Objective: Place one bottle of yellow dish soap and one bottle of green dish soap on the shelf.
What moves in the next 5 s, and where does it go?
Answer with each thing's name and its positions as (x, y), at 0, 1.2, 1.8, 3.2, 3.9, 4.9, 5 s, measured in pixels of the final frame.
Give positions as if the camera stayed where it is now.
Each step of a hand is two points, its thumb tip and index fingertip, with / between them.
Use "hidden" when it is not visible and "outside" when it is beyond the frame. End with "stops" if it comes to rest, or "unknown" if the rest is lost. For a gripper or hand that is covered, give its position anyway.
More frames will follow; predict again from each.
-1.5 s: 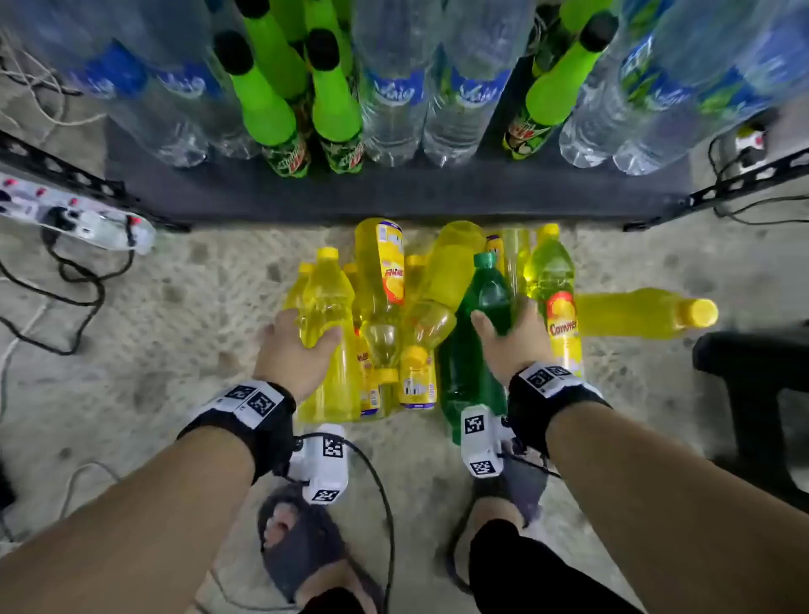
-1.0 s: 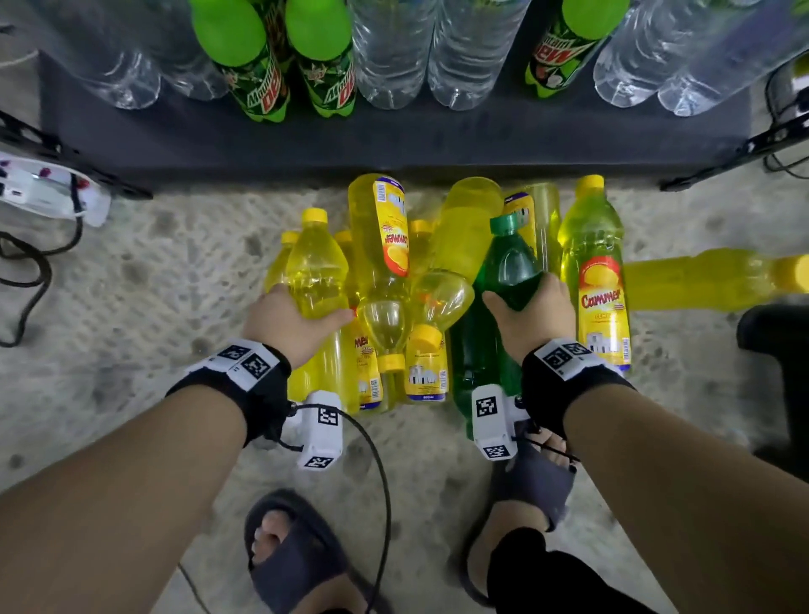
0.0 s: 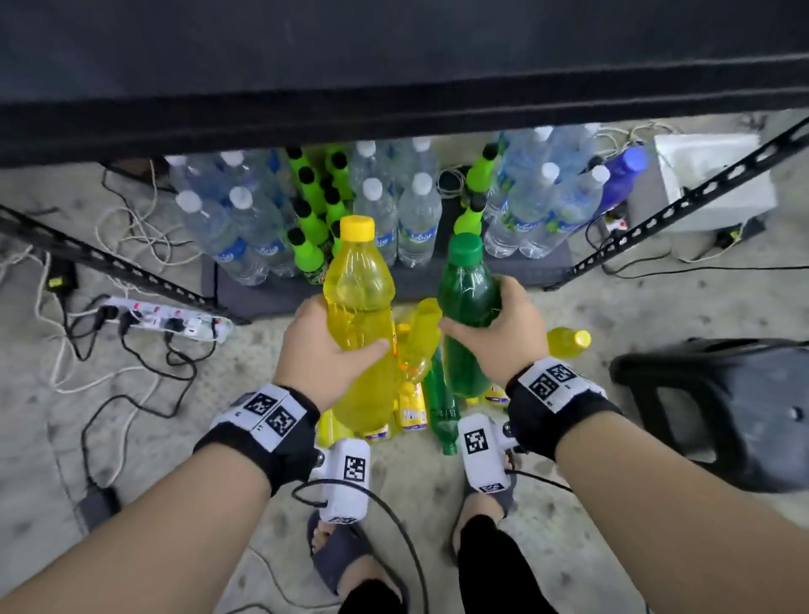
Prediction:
yellow dish soap bottle: (362, 323) outside outside outside outside outside outside
green dish soap bottle: (468, 314) hidden hidden hidden hidden outside outside
left hand: (389, 341)/(357, 311) outside outside unknown

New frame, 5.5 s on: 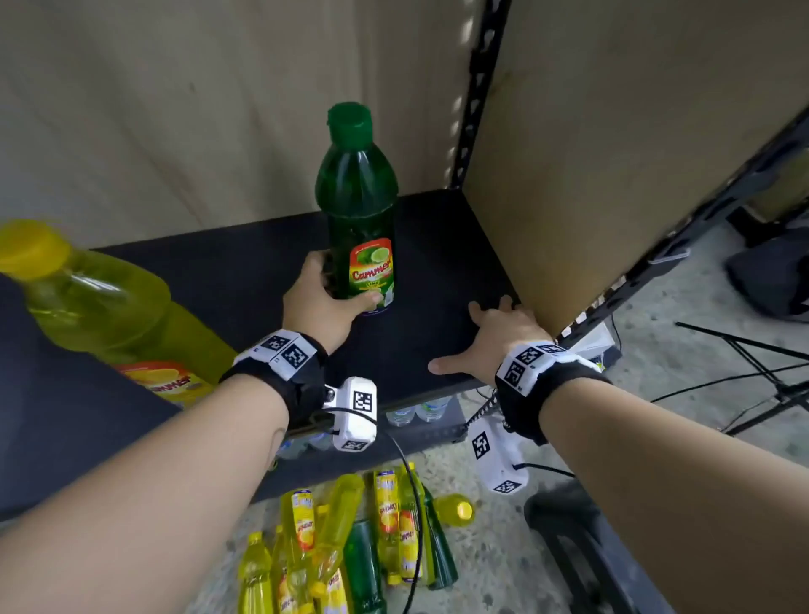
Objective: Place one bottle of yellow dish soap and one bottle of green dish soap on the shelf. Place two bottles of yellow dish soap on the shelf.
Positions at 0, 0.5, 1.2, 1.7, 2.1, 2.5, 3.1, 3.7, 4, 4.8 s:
yellow dish soap bottle: (120, 323) (120, 323) (120, 323) (120, 323) (140, 328) (201, 289) (323, 192) (349, 158) (352, 172) (352, 172)
green dish soap bottle: (359, 213) (407, 149) (419, 155) stops
left hand: (380, 297)/(343, 260) (417, 231)/(383, 203) (391, 270)/(373, 244) (248, 397)/(238, 398) (185, 394)/(137, 358) (234, 357)/(193, 310) (340, 256)/(305, 219) (364, 219)/(325, 186) (356, 231)/(317, 201) (188, 593)/(185, 556)
right hand: (429, 366)/(474, 301) (429, 366)/(475, 306) (429, 366)/(473, 301) (399, 370)/(435, 317) (398, 374)/(431, 320) (399, 373)/(433, 320) (400, 372)/(432, 319) (399, 370)/(431, 319) (399, 370)/(431, 319) (339, 530)/(352, 510)

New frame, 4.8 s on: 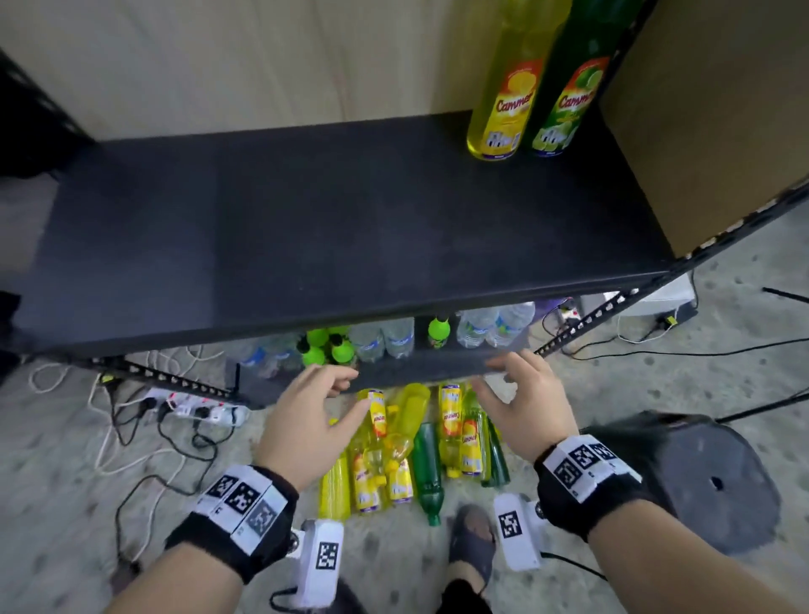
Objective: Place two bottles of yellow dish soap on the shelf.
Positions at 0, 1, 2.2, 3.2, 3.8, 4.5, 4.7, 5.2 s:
yellow dish soap bottle: (373, 424) (373, 424) (360, 465) (321, 385) (348, 261) (349, 238) (347, 238) (329, 255)
yellow dish soap bottle: (406, 422) (406, 422) (394, 470) (384, 407) (407, 247) (420, 214) (430, 211) (391, 168)
left hand: (367, 405)/(357, 381) (369, 453)/(357, 440) (357, 484)/(357, 475) (305, 426)/(300, 395) (353, 276)/(341, 271) (374, 269)/(333, 250) (369, 275)/(336, 275) (338, 296)/(303, 279)
right hand: (476, 386)/(486, 373) (403, 440)/(415, 428) (388, 477)/(407, 444) (390, 424)/(426, 345) (404, 271)/(436, 231) (410, 265)/(446, 228) (421, 269)/(451, 231) (350, 284)/(355, 262)

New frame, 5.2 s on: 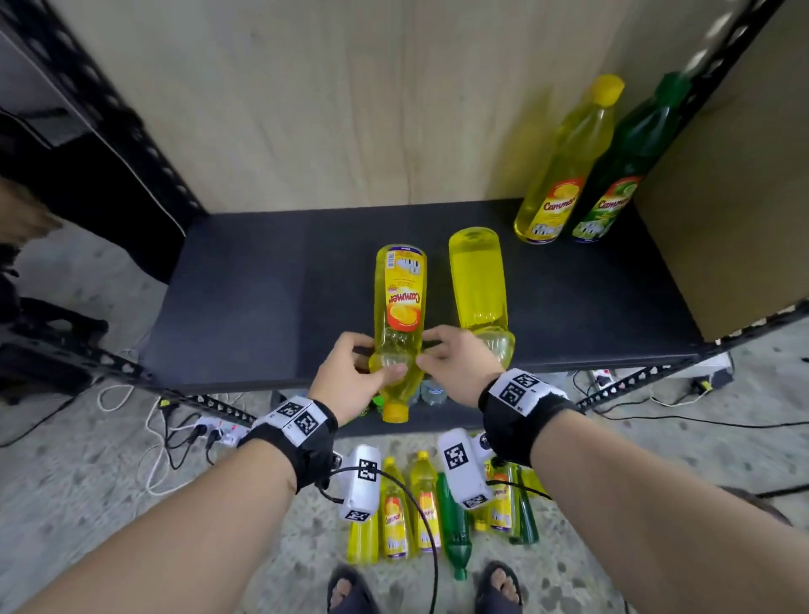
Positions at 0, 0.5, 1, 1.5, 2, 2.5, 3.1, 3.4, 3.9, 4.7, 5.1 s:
yellow dish soap bottle: (401, 327) (393, 309) (384, 279) (386, 281) (389, 275) (389, 275) (389, 275) (389, 275) (389, 275) (388, 269) (393, 260)
yellow dish soap bottle: (480, 297) (480, 297) (480, 297) (480, 309) (485, 303) (536, 357) (589, 298) (552, 263) (531, 253) (519, 250) (519, 249)
left hand: (412, 366)/(379, 347) (386, 357)/(380, 301) (381, 274)/(368, 225) (378, 308)/(367, 282) (384, 336)/(365, 322) (530, 411)/(558, 349) (564, 322)/(569, 267) (546, 266)/(534, 233) (517, 262)/(498, 238) (437, 297)/(368, 276) (415, 294)/(385, 254)
right hand: (418, 354)/(420, 333) (436, 315)/(431, 299) (406, 271)/(414, 234) (472, 343)/(510, 315) (464, 350)/(506, 343) (535, 391)/(557, 395) (590, 317)/(598, 298) (567, 249)/(569, 226) (537, 238)/(552, 205) (477, 300)/(523, 279) (482, 303)/(516, 299)

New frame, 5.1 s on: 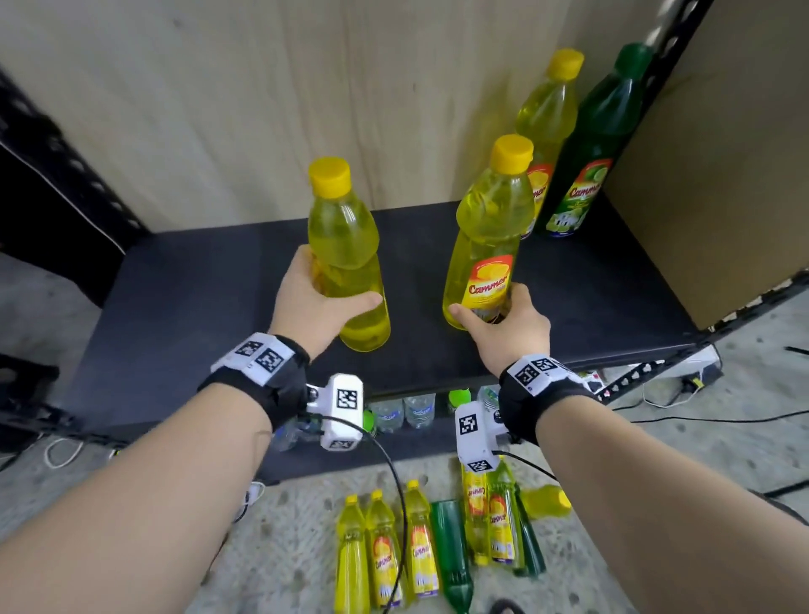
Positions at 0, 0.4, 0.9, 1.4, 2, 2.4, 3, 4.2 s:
yellow dish soap bottle: (348, 258) (347, 255) (364, 243) stops
yellow dish soap bottle: (489, 237) (491, 234) (490, 232) (488, 232) (478, 230) (495, 225) (588, 184) (605, 180)
left hand: (377, 298)/(341, 256) (398, 303)/(340, 264) (384, 302)/(360, 256) (378, 298)/(354, 272) (480, 309)/(446, 266) (503, 296)/(471, 257) (586, 255)/(559, 231) (491, 309)/(485, 301)
right hand: (455, 304)/(493, 298) (453, 304)/(494, 299) (454, 306)/(496, 302) (463, 307)/(499, 289) (587, 337)/(627, 289) (598, 342)/(637, 294) (595, 347)/(627, 292) (569, 354)/(593, 292)

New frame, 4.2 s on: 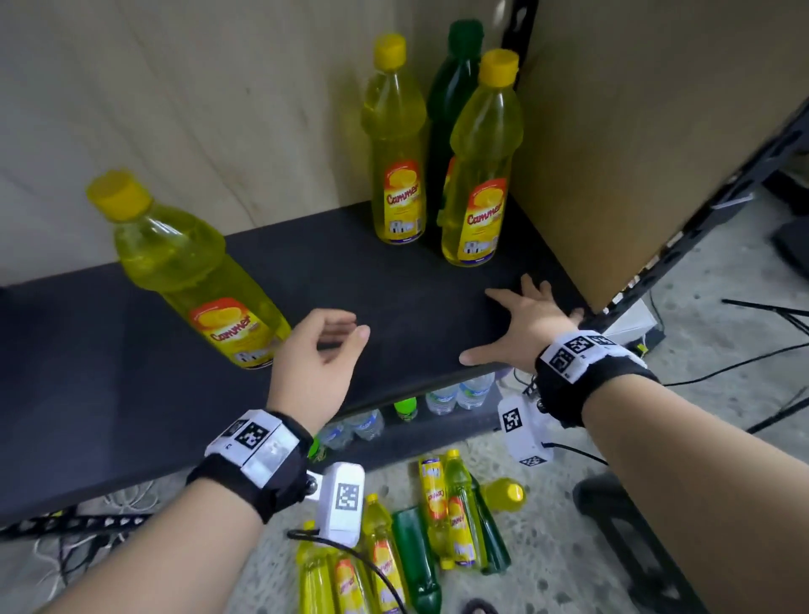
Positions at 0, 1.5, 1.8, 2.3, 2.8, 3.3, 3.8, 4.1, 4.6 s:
yellow dish soap bottle: (192, 276) (387, 200) (406, 184) (409, 177) (416, 197) stops
left hand: (361, 329)/(354, 321) (402, 284)/(369, 248) (420, 266)/(385, 239) (423, 264)/(388, 237) (378, 396)/(375, 371) (289, 585)/(284, 561) (291, 610)/(276, 599) (309, 594)/(294, 584) (324, 573)/(303, 567)
right hand: (460, 363)/(488, 289) (462, 354)/(492, 290) (462, 352)/(492, 289) (462, 352)/(493, 288) (453, 378)/(470, 345) (379, 547)/(388, 538) (337, 596)/(356, 578) (332, 585)/(352, 551) (332, 569)/(359, 544)

